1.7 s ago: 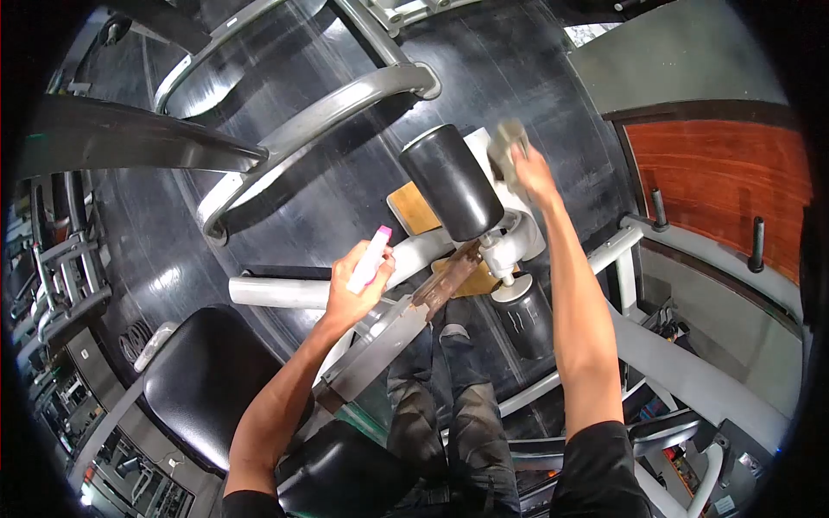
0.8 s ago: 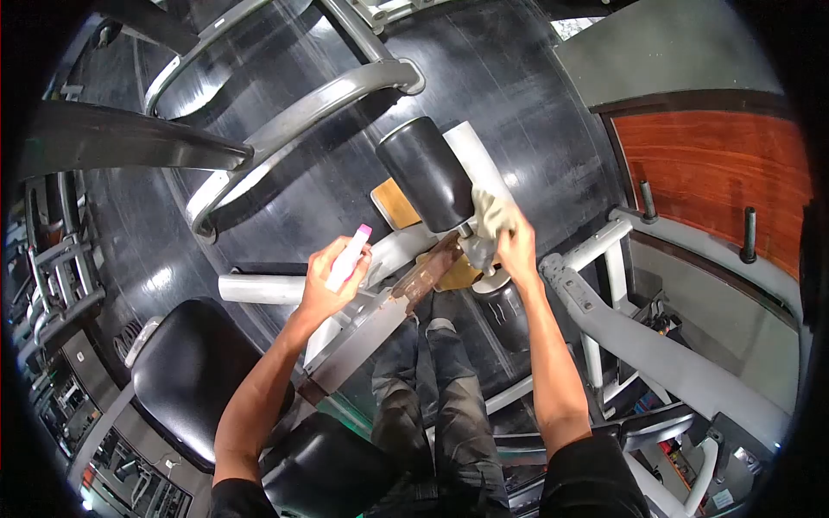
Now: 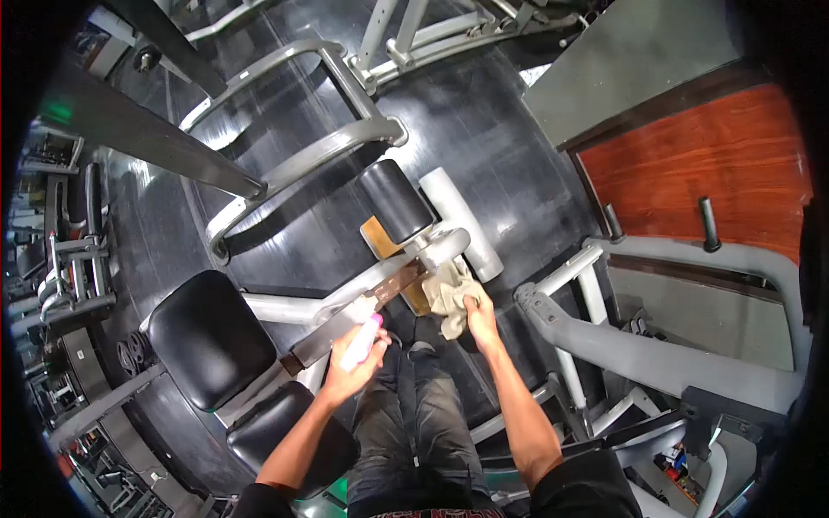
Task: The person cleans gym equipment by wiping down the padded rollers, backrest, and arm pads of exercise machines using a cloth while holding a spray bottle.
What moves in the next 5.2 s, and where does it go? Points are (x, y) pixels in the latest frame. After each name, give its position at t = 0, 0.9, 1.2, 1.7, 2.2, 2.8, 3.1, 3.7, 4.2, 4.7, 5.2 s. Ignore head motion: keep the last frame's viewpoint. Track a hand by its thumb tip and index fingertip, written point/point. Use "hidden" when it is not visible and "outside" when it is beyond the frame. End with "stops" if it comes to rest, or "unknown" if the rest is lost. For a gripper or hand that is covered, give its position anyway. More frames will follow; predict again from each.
spray bottle with pink nozzle: (361, 343) (334, 515) outside outside outside (172, 511) (148, 487) (93, 448) (56, 380) hidden hidden
beige cleaning cloth: (452, 297) (483, 433) (412, 485) outside (258, 496) (228, 508) (190, 505) (128, 450) (74, 361) (49, 286) (51, 253)
left hand: (384, 343)/(385, 336) (343, 508)/(329, 497) outside outside outside (174, 511)/(163, 500) (151, 489)/(142, 476) (93, 446)/(89, 440) (58, 379)/(55, 376) (24, 288)/(24, 287) unknown
right hand: (465, 297)/(462, 283) (504, 434)/(494, 417) (439, 492)/(427, 474) outside/(333, 512) (269, 504)/(256, 489) outside/(225, 501) (197, 515)/(183, 496) (129, 457)/(122, 441) (76, 371)/(71, 353) (47, 294)/(47, 276) (47, 265)/(52, 245)

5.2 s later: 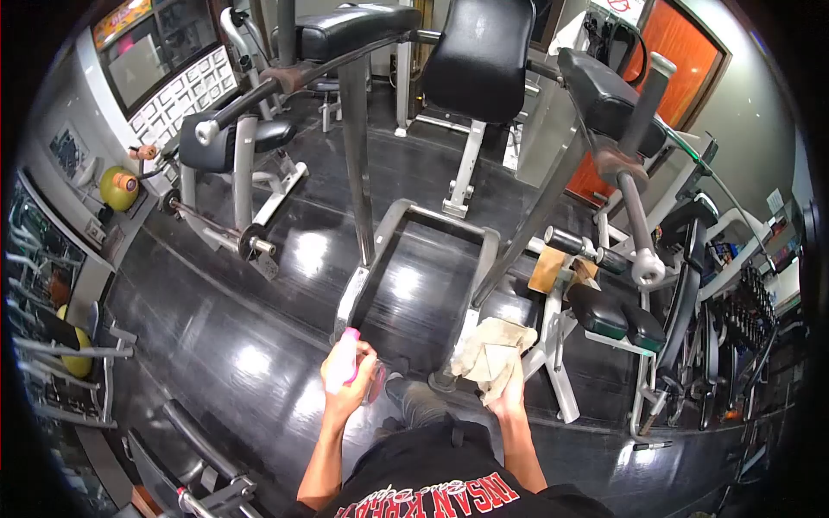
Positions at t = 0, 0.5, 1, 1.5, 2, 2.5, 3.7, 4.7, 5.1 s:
spray bottle with pink nozzle: (348, 364) (373, 199) (407, 62) (444, 33) (413, 93) (433, 105) (406, 86) (424, 99) (424, 106)
beige cleaning cloth: (492, 354) (477, 237) (510, 143) (504, 138) (505, 139) (518, 125) outside outside outside
left hand: (374, 361)/(366, 350) (392, 197)/(390, 193) (424, 57)/(424, 56) (457, 31)/(458, 28) (428, 92)/(425, 93) (446, 106)/(443, 104) (422, 87)/(423, 85) (438, 102)/(440, 99) (441, 108)/(442, 106)
right hand: (516, 351)/(495, 340) (509, 231)/(482, 224) (531, 144)/(516, 137) (524, 138)/(511, 135) (524, 139)/(511, 136) (536, 123)/(525, 120) outside outside outside

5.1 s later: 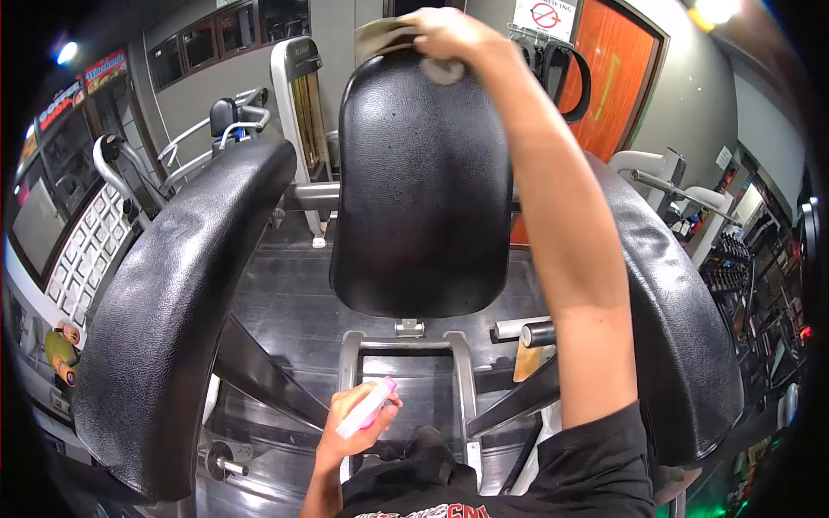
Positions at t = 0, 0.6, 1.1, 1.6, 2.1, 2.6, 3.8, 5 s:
spray bottle with pink nozzle: (367, 411) (371, 404) (361, 398) (368, 415) (354, 420) (349, 423) (362, 418) (359, 400)
beige cleaning cloth: (412, 44) (525, 122) (345, 76) (351, 182) (343, 293) (432, 323) (458, 328) (350, 70)
left hand: (395, 408)/(394, 394) (398, 409)/(399, 397) (388, 398)/(389, 387) (393, 414)/(394, 403) (382, 421)/(382, 411) (371, 422)/(373, 412) (384, 422)/(387, 405) (381, 405)/(385, 394)
right hand: (420, 42)/(393, 24) (525, 112)/(518, 112) (361, 69)/(341, 58) (328, 221)/(331, 202) (338, 325)/(327, 303) (433, 341)/(429, 329) (477, 307)/(465, 297) (343, 88)/(331, 81)

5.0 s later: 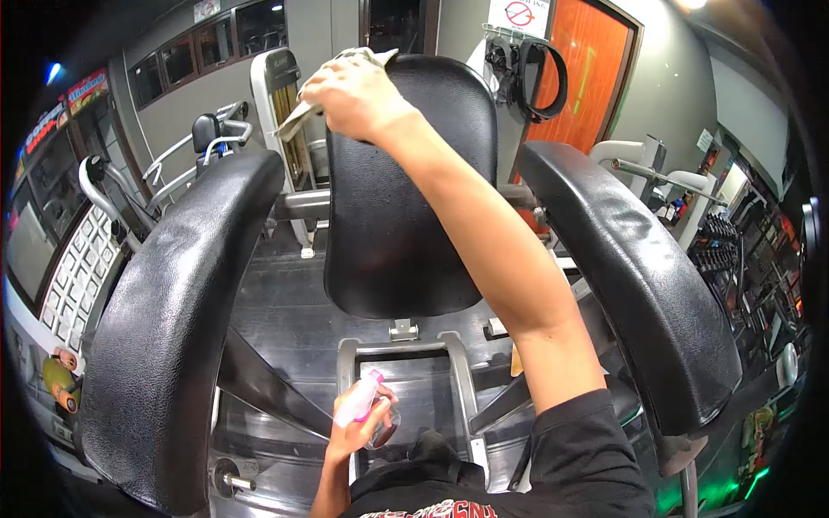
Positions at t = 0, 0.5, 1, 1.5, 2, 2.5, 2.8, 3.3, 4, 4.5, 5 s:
spray bottle with pink nozzle: (363, 401) (350, 401) (340, 409) (333, 409) (347, 407) (349, 407) (351, 406) (354, 402) (360, 401) (360, 405) (324, 392)
beige cleaning cloth: (334, 80) (464, 90) (343, 109) (470, 111) (417, 118) (460, 117) (439, 114) (443, 99) (485, 136) (322, 162) (526, 223)
left hand: (385, 404)/(388, 393) (375, 400)/(375, 389) (361, 402)/(360, 392) (357, 403)/(355, 393) (368, 404)/(367, 394) (370, 403)/(368, 390) (373, 403)/(372, 391) (376, 397)/(375, 387) (380, 396)/(382, 387) (381, 398)/(380, 389) (346, 380)/(341, 359)
right hand: (329, 97)/(316, 91) (482, 112)/(471, 78) (347, 144)/(338, 126) (475, 138)/(464, 105) (424, 146)/(412, 132) (499, 90)/(483, 64) (457, 66)/(471, 48) (425, 122)/(442, 88) (472, 166)/(473, 131) (328, 200)/(316, 186) (518, 252)/(525, 226)

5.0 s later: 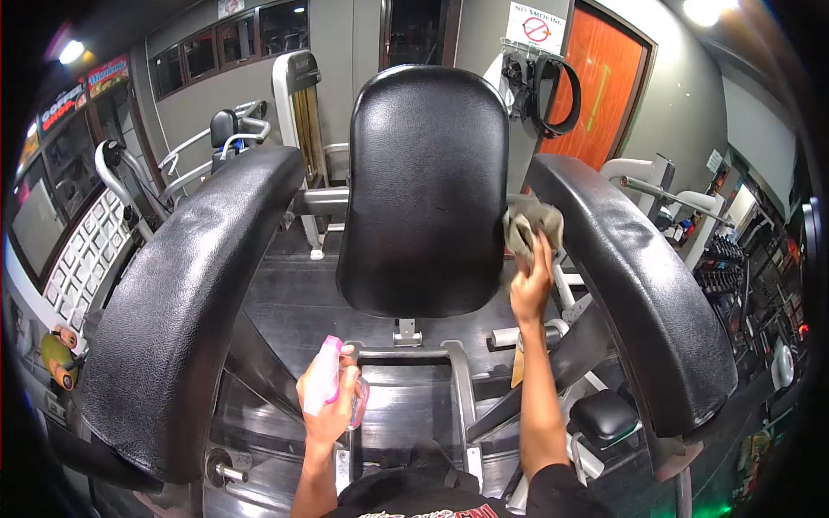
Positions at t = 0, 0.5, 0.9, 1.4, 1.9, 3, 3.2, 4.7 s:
spray bottle with pink nozzle: (329, 378) (382, 391) (369, 416) (354, 419) (337, 398) (346, 395) (345, 394) (353, 416)
beige cleaning cloth: (532, 231) (537, 300) (535, 306) (496, 155) (374, 167) (411, 196) (351, 199) (428, 325)
left hand: (352, 368)/(349, 348) (406, 379)/(406, 370) (389, 405)/(387, 399) (379, 409)/(376, 398) (361, 393)/(356, 370) (368, 387)/(367, 377) (369, 387)/(368, 379) (375, 410)/(374, 400)
right hand: (524, 258)/(531, 233) (529, 313)/(544, 301) (529, 320)/(540, 308) (465, 174)/(480, 149) (385, 199)/(374, 183) (392, 222)/(384, 196) (344, 234)/(331, 220) (416, 319)/(429, 318)

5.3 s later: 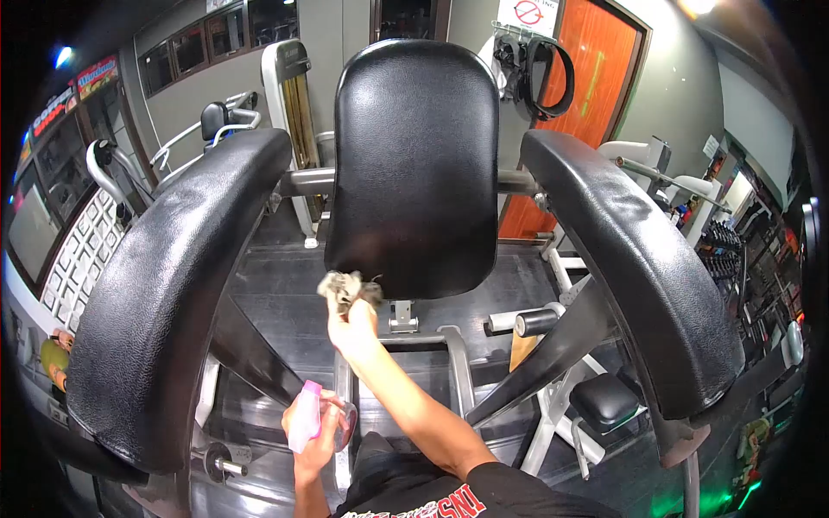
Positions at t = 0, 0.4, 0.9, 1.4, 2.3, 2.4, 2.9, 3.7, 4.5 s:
spray bottle with pink nozzle: (313, 417) (334, 410) (341, 434) (357, 465) (334, 407) (335, 402) (337, 393) (344, 396) (370, 399)
beige cleaning cloth: (347, 291) (345, 275) (408, 143) (340, 285) (382, 155) (382, 188) (392, 318) (431, 210) (501, 150)
left hand: (334, 407)/(331, 397) (354, 400)/(351, 388) (365, 425)/(364, 416) (380, 451)/(377, 444) (359, 399)/(358, 391) (359, 392)/(357, 385) (361, 386)/(361, 379) (368, 390)/(367, 380) (397, 396)/(395, 379)
right hand: (357, 287)/(360, 275) (355, 272)/(346, 265) (393, 179)/(390, 149) (357, 309)/(347, 301) (389, 195)/(376, 169) (386, 223)/(375, 198) (393, 335)/(394, 319) (431, 245)/(417, 218) (478, 190)/(483, 151)

